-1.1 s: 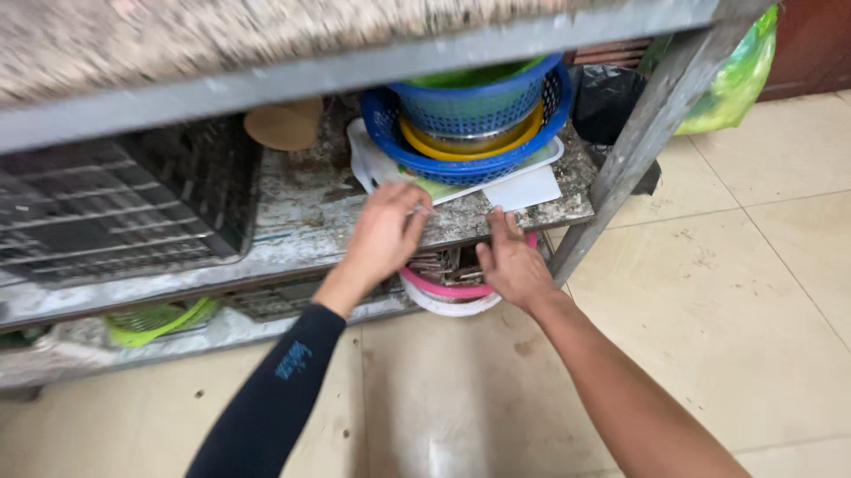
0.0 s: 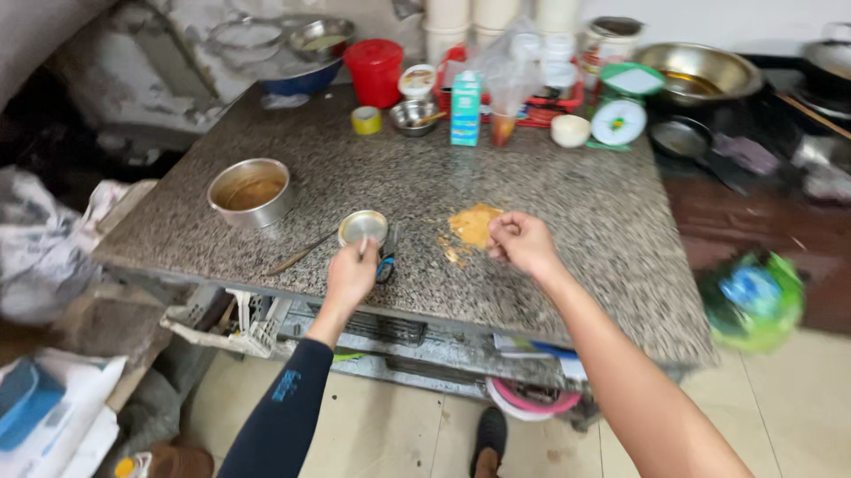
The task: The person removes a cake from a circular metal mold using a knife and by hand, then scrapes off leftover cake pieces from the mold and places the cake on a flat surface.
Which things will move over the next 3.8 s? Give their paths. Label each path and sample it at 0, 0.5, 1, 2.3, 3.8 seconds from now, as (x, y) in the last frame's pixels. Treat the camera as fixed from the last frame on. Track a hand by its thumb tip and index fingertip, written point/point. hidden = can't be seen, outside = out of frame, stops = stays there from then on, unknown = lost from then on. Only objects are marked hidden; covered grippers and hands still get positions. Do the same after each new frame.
shallow round metal mold plate: (363, 230) (363, 230) (381, 239) (471, 201) (508, 200)
left hand: (375, 238)/(374, 246) (345, 230)/(338, 230) (370, 223)/(366, 223) (446, 208)/(436, 216) (486, 227)/(481, 231)
right hand: (494, 226)/(492, 228) (445, 209)/(445, 213) (404, 240)/(406, 231) (478, 200)/(467, 204) (518, 210)/(517, 206)

